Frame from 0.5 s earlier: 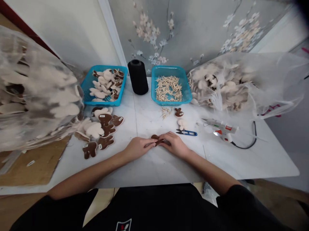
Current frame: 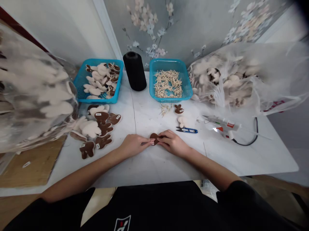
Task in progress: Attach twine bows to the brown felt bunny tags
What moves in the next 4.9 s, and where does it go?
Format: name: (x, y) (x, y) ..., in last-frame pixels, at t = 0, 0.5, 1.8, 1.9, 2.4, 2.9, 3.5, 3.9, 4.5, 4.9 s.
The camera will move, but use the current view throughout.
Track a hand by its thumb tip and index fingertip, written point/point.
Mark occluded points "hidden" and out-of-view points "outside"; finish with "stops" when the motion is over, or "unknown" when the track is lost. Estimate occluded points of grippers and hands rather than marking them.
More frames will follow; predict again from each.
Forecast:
brown felt bunny tag: (155, 139) (153, 139) (131, 145) (131, 147) (133, 140) (138, 132) (142, 143) (146, 141) (149, 138) (147, 127)
black thread strand: (135, 117) hidden (134, 120) (132, 122) (133, 118) (133, 115) (136, 111) (135, 111) (132, 109) (130, 110)
left hand: (152, 143)/(153, 141) (145, 149)/(142, 156) (136, 156)/(134, 159) (134, 161)/(130, 163) (137, 152)/(134, 153) (139, 142)/(139, 144) (144, 134)/(146, 134) (146, 135)/(143, 137) (142, 129)/(139, 134) (144, 131)/(140, 134)
right hand: (159, 143)/(157, 142) (160, 140)/(156, 143) (139, 147)/(139, 150) (139, 148)/(138, 151) (140, 142)/(140, 145) (142, 136)/(144, 136) (147, 144)/(145, 146) (150, 141)/(148, 142) (153, 136)/(152, 137) (148, 129)/(148, 132)

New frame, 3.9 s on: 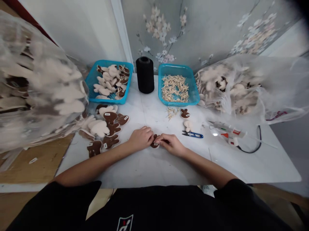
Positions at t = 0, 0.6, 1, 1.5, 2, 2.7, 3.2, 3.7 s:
brown felt bunny tag: (155, 142) (157, 140) (156, 129) (153, 129) (155, 138) (154, 132) (164, 126) (172, 137)
black thread strand: (143, 112) (141, 110) (142, 111) (142, 113) (143, 112) (139, 106) (146, 108) (151, 112)
left hand: (154, 136)/(150, 138) (150, 130)/(146, 135) (154, 132)/(149, 135) (152, 136)/(152, 136) (157, 140)/(150, 138) (156, 130)/(152, 116) (166, 126)/(160, 126) (175, 138)/(170, 137)
right hand: (159, 142)/(157, 144) (161, 138)/(159, 139) (156, 131)/(156, 133) (158, 130)/(160, 132) (158, 138)/(159, 140) (156, 131)/(157, 135) (171, 134)/(169, 136) (177, 129)/(174, 131)

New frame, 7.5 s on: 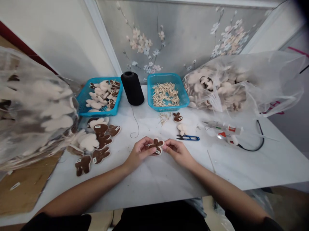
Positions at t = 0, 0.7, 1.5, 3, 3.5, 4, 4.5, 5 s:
brown felt bunny tag: (156, 147) (158, 155) (162, 152) (164, 154) (162, 155) (161, 155) (160, 152) (160, 152)
blue thread snips: (188, 138) (188, 138) (188, 138) (178, 156) (172, 155) (172, 152) (185, 145) (188, 145)
left hand: (156, 149)/(153, 146) (163, 154)/(159, 152) (159, 161)/(162, 162) (162, 156)/(163, 155) (160, 153)/(162, 153) (160, 151)/(161, 152) (158, 119)/(156, 123) (141, 136)/(142, 135)
right hand: (163, 147)/(162, 149) (167, 151)/(162, 153) (165, 155)/(164, 156) (181, 159)/(177, 153) (175, 157)/(172, 154) (176, 154)/(173, 152) (187, 148)/(184, 142) (189, 148)/(187, 141)

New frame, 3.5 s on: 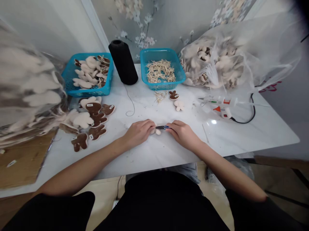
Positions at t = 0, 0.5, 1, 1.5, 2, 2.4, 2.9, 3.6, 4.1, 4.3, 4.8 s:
brown felt bunny tag: (155, 131) (155, 130) (153, 128) (153, 128) (156, 132) (161, 127) (164, 115) stops
blue thread snips: (165, 128) (165, 126) (177, 120) (181, 121) (184, 118) stops
white hot glue gun: (222, 104) (222, 104) (222, 104) (222, 104) (222, 104) (222, 104) (222, 104) (194, 109) (190, 110) stops
left hand: (153, 127)/(155, 128) (153, 125)/(154, 127) (151, 97)/(149, 102) (133, 113)/(134, 112) (152, 134)/(159, 132) (157, 128)/(162, 124) (165, 114)/(163, 115) (163, 115)/(159, 117) stops
right hand: (167, 130)/(165, 128) (168, 127)/(166, 127) (179, 122)/(177, 118) (182, 123)/(179, 117) (184, 120)/(182, 113) (165, 127)/(159, 123) unknown

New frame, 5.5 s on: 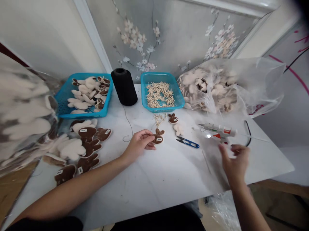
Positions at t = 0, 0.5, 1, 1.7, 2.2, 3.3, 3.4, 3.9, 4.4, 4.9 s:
brown felt bunny tag: (158, 137) (156, 151) (156, 153) (158, 153) (159, 153) (161, 155) (161, 155) (162, 151) (161, 146) (165, 144)
cream twine bow: hidden hidden (158, 136) (171, 144) (171, 145) (162, 153) (162, 153) (162, 151) (164, 148) (167, 143)
left hand: (157, 136)/(154, 138) (155, 149)/(152, 149) (155, 151)/(152, 150) (157, 150)/(155, 150) (159, 151)/(158, 151) (161, 152)/(160, 152) (161, 152)/(160, 152) (160, 150)/(158, 150) (158, 149)/(158, 144) (163, 143)/(160, 147)
right hand: (218, 142)/(229, 143) (162, 127)/(162, 128) (156, 118)/(157, 118) (176, 143)/(176, 144) (174, 144)/(173, 145) (166, 154)/(165, 155) (167, 154)/(165, 154) (169, 149)/(169, 143) (161, 155)/(162, 156) (164, 148)/(163, 145)

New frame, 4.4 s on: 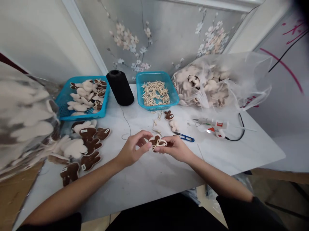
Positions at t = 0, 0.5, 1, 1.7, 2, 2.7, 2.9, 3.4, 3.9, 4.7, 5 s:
brown felt bunny tag: (156, 142) (161, 140) (160, 142) (159, 147) (159, 149) (182, 135) (185, 132) (188, 130) (196, 130) (194, 114) (190, 113)
white hot glue gun: (215, 126) (215, 126) (215, 126) (215, 126) (215, 126) (215, 126) (215, 126) (215, 126) (215, 126) (212, 121) (220, 121)
cream twine bow: (157, 143) (161, 139) (162, 142) (160, 145) (159, 146) (186, 134) (190, 130) (192, 126) (202, 126) (200, 111) (196, 110)
left hand: (152, 145)/(153, 141) (158, 139)/(155, 143) (157, 141)/(156, 147) (158, 140)/(156, 146) (160, 136)/(155, 147) (172, 136)/(178, 133) (176, 132)/(182, 131) (183, 129)/(185, 132) (191, 130)/(196, 129) (191, 112)/(189, 109) (188, 110)/(186, 109)
right hand: (155, 150)/(157, 151) (158, 144)/(158, 142) (162, 143)/(160, 146) (159, 149)/(158, 150) (158, 149)/(158, 151) (182, 138)/(178, 141) (189, 132)/(182, 133) (194, 129)/(186, 124) (198, 131)/(194, 124) (213, 129)/(220, 124) (221, 128)/(221, 126)

